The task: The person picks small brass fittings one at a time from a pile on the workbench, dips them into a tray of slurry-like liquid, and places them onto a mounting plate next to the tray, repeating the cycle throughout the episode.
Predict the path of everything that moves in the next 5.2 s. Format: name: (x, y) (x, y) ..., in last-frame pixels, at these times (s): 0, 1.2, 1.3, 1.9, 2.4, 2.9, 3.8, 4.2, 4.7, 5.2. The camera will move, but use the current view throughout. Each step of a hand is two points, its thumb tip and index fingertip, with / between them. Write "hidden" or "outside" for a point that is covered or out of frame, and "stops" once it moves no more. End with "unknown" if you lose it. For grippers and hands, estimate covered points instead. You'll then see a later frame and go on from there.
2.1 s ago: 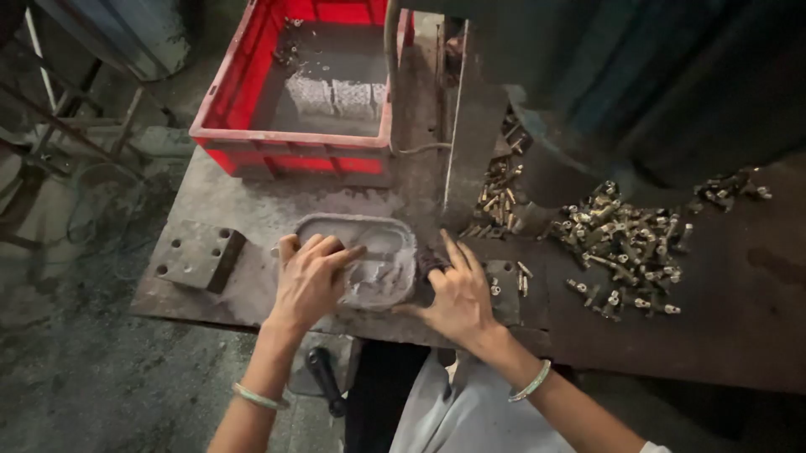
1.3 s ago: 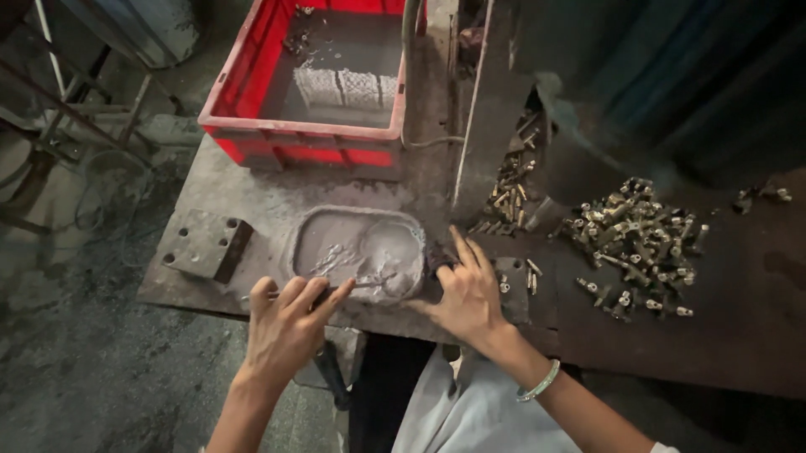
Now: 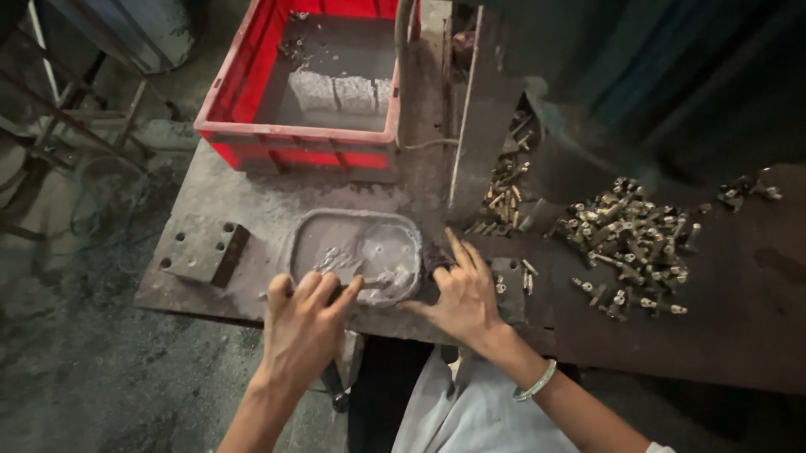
flat metal strip: (368, 283) (321, 276) (318, 279) (330, 254) stops
dark rag: (437, 262) (439, 265) (436, 265) (501, 290) (542, 251) (541, 246) (542, 248) (548, 234) (550, 232) (542, 236)
brass valve fitting: (500, 286) (500, 286) (500, 286) (511, 265) (522, 245) (519, 239) (510, 241) (506, 243) (515, 234) (508, 238)
brass valve fitting: hidden hidden hidden hidden hidden hidden hidden (688, 342) (565, 311) (541, 305)
left hand: (337, 310)/(358, 278) (294, 329)/(310, 283) (294, 337)/(304, 284) (394, 302)/(399, 272) (530, 264)/(524, 236) (528, 259)/(520, 233) (628, 263)/(618, 244) (565, 355)/(563, 335) (505, 330)/(501, 286) (575, 314)/(576, 310)
right hand: (404, 308)/(445, 273) (405, 308)/(447, 278) (405, 310)/(443, 276) (531, 305)/(520, 294) (526, 270)/(518, 247) (524, 269)/(514, 264) (522, 254)/(517, 248) (530, 256)/(518, 255) (536, 250)/(519, 245) (530, 262)/(517, 252)

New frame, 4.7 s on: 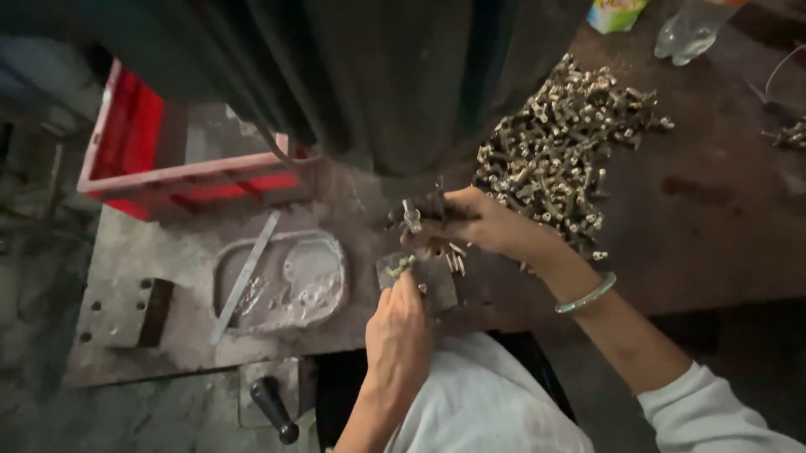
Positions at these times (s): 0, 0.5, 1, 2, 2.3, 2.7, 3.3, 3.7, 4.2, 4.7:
dark rag: (435, 208) (431, 213) (434, 220) (431, 213) (432, 215) (434, 215) (439, 217) (438, 227) (459, 278) (440, 279)
brass valve fitting: (411, 216) (407, 222) (416, 221) (416, 215) (417, 214) (415, 215) (418, 214) (417, 226) (436, 278) (261, 187)
brass valve fitting: (419, 287) (396, 288) (396, 288) (396, 288) (396, 288) (396, 288) (396, 288) (396, 288) (396, 288) (405, 262)
small brass pin: hidden hidden hidden (385, 304) (404, 299) hidden hidden hidden hidden hidden
left hand: (426, 310)/(413, 269) (496, 276)/(496, 272) (311, 298)/(312, 287) (374, 317)/(375, 309) (403, 318)/(397, 307) (414, 311)/(405, 305) (404, 289)/(394, 268) (391, 315)/(379, 290) (401, 291)/(404, 266) (269, 220)/(263, 201)
right hand: (424, 228)/(411, 227) (425, 241)/(414, 233) (419, 234)/(410, 227) (416, 230)/(408, 219) (415, 232)/(406, 229) (417, 234)/(409, 230) (420, 238)/(412, 231) (422, 238)/(411, 233) (458, 276)/(451, 260) (465, 308)/(454, 303)

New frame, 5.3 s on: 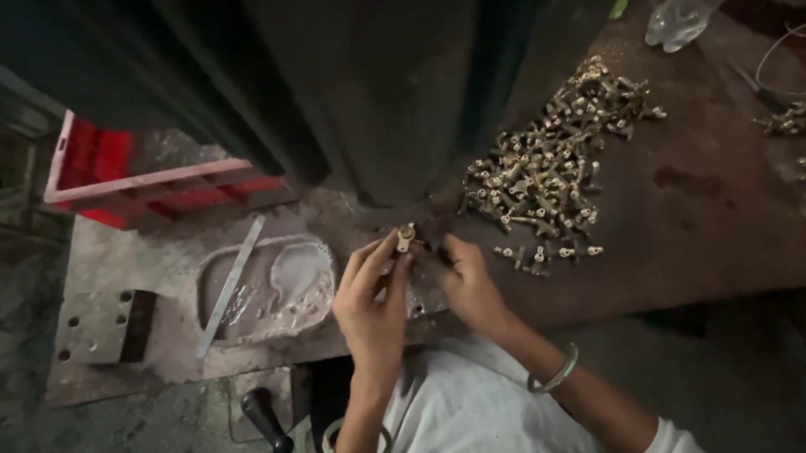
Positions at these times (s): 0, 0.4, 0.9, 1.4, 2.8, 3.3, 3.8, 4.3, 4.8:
dark rag: (433, 242) (427, 227) (431, 230) (409, 212) hidden hidden hidden hidden hidden
brass valve fitting: (405, 238) (395, 222) (416, 219) (406, 221) (412, 225) (404, 230) (405, 224) (406, 222) (414, 218)
brass valve fitting: hidden hidden hidden (477, 338) (407, 299) stops
small brass pin: hidden hidden hidden hidden hidden (323, 294) (402, 322) hidden hidden
left hand: (404, 256)/(394, 228) (388, 249)/(386, 217) (494, 230)/(500, 209) (464, 333)/(474, 317) (372, 346)/(377, 334) (312, 306)/(311, 295) (394, 341)/(390, 327) (410, 322)/(397, 317) (414, 277)/(410, 262)
right hand: (419, 256)/(413, 241) (413, 243)/(406, 234) (413, 249)/(406, 239) (381, 255)/(403, 238) (365, 241)/(378, 252) (367, 229)/(397, 261) (374, 215)/(398, 248) (375, 210)/(401, 249) (381, 209)/(406, 244)

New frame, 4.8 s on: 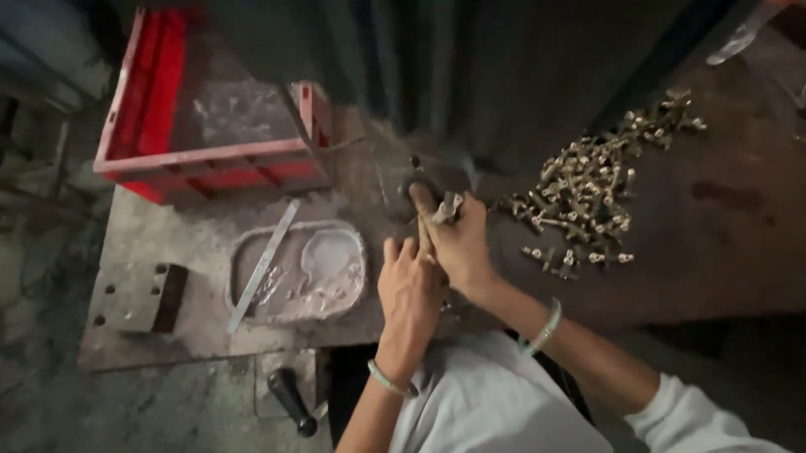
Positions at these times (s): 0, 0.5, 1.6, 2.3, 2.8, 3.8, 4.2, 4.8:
brass valve fitting: (447, 209) (446, 221) (209, 98) hidden hidden hidden hidden hidden
brass valve fitting: (436, 289) (436, 289) hidden (442, 221) (445, 219) (452, 216) (442, 211) (443, 212)
left hand: (435, 270)/(433, 255) (402, 306)/(387, 280) (339, 257)/(328, 237) (417, 302)/(397, 273) (530, 268)/(534, 250) (436, 294)/(439, 268) (503, 328)/(510, 306) (343, 284)/(344, 274)
right hand: (413, 198)/(434, 235) (410, 204)/(430, 244) (467, 308)/(464, 305) (415, 204)/(423, 226) (414, 223)/(427, 219) (408, 241)/(428, 248) (407, 201)/(420, 219) (403, 214)/(425, 245)

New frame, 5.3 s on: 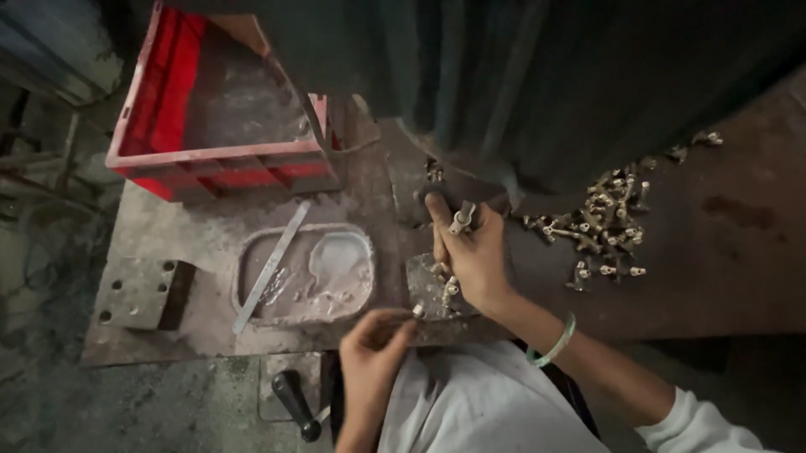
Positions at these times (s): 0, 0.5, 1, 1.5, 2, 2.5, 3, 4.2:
brass valve fitting: (463, 218) (471, 217) (466, 218) (461, 223) (463, 219) (478, 247) (248, 87) hidden
small brass pin: (417, 311) (455, 297) hidden hidden hidden hidden hidden hidden
left hand: (410, 326)/(406, 313) (456, 319)/(450, 302) (446, 278)/(437, 266) (423, 292)/(415, 268) (412, 284)/(387, 245) (442, 282)/(437, 255) (339, 259)/(334, 249) (545, 252)/(555, 236)
right hand: (436, 200)/(453, 237) (441, 201)/(456, 234) (443, 200)/(455, 233) (436, 203)/(450, 234) (427, 216)/(451, 253) (472, 247)/(477, 236) (478, 286)/(472, 281) (434, 229)/(446, 214)

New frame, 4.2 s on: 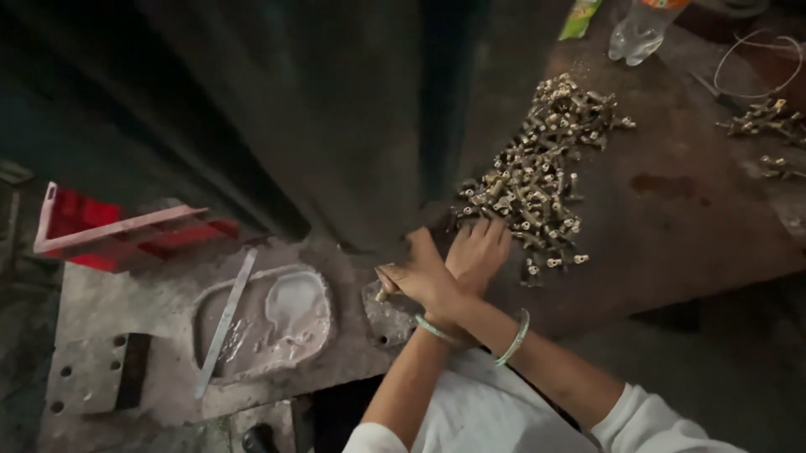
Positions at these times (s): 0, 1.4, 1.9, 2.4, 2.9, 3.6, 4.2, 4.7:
brass valve fitting: hidden (406, 244) (394, 252) (394, 243) (394, 236) (389, 240) stops
left hand: (490, 253)/(496, 236) (434, 329)/(443, 300) (427, 311)/(427, 288) (468, 281)/(467, 273) (307, 329)/(308, 314) (383, 353)/(377, 341) (392, 333)/(380, 326) (387, 306)/(379, 288)
right hand: (377, 253)/(386, 236) (374, 275)/(399, 275) (362, 277)/(367, 269) (364, 229)/(375, 250) (360, 241)/(381, 264) (356, 245)/(384, 273) (365, 233)/(389, 266) (365, 235)/(376, 248)

